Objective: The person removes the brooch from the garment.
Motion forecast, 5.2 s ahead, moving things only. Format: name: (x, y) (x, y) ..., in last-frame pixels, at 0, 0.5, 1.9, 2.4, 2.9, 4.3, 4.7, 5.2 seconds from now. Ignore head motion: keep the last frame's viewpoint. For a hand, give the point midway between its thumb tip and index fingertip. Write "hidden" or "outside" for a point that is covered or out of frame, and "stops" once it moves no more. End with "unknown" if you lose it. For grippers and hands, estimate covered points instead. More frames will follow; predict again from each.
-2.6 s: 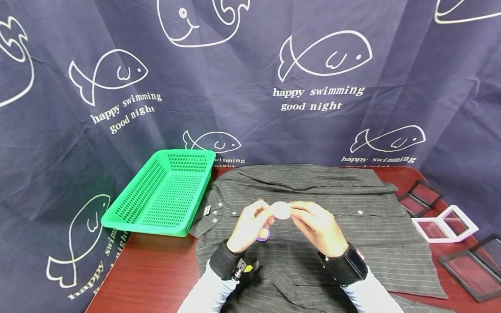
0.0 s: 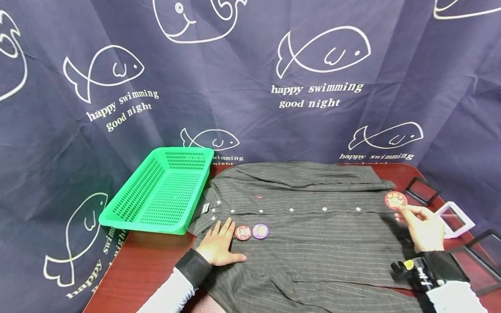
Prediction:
red round badge with paw print: (395, 201) (408, 199) hidden hidden (411, 199) stops
right hand: (407, 207) (419, 206) unknown

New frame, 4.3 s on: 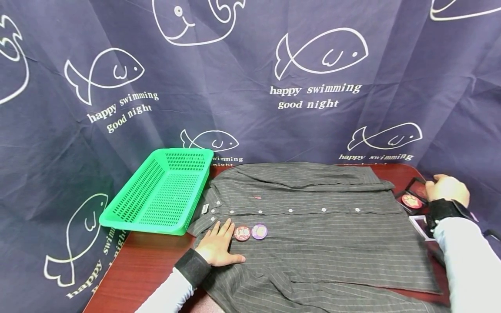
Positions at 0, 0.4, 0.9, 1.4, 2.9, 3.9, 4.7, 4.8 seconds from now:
small black hinged display case: (416, 195) (415, 195) (414, 195) (414, 196) (407, 197) stops
right hand: (441, 181) (440, 188) (440, 193) (440, 194) (420, 203) (420, 206) (397, 189) (391, 187)

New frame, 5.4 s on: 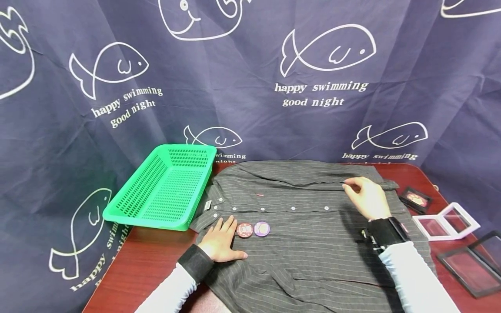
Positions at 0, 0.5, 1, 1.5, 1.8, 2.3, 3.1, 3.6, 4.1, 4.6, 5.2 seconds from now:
right hand: (350, 185) (321, 189) (295, 199) (275, 209) (265, 217) (257, 224) (255, 228) stops

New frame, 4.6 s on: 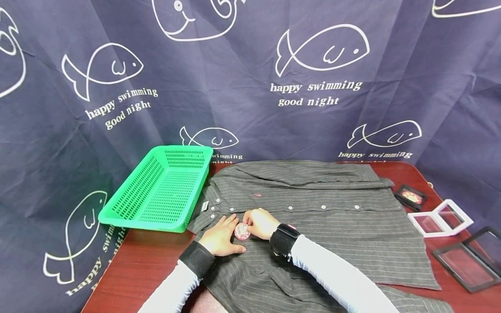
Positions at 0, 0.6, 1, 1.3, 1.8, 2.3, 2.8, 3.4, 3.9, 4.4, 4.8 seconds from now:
red round badge with white pattern: (242, 230) (241, 230) (240, 230) (240, 233) (240, 236) (241, 238) (241, 239) (241, 243) stops
right hand: (252, 229) (251, 228) (250, 228) (250, 233) (251, 236) (252, 239) (253, 242) (249, 246) stops

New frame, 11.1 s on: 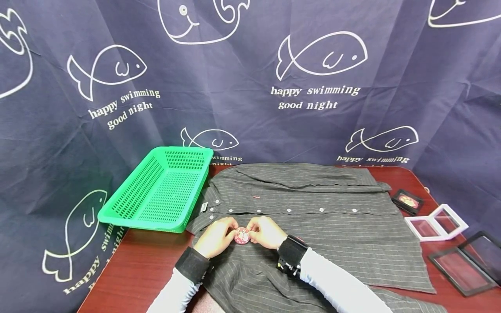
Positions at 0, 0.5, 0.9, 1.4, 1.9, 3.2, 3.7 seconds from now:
red round badge with white pattern: (242, 236) (242, 237) (242, 239) (249, 233) (264, 214) (287, 196) (286, 197)
left hand: (241, 233) (245, 238) (243, 239) (242, 239) (242, 240) (254, 219) (268, 207)
right hand: (254, 236) (254, 238) (254, 239) (260, 233) (275, 216) (299, 200) (300, 202)

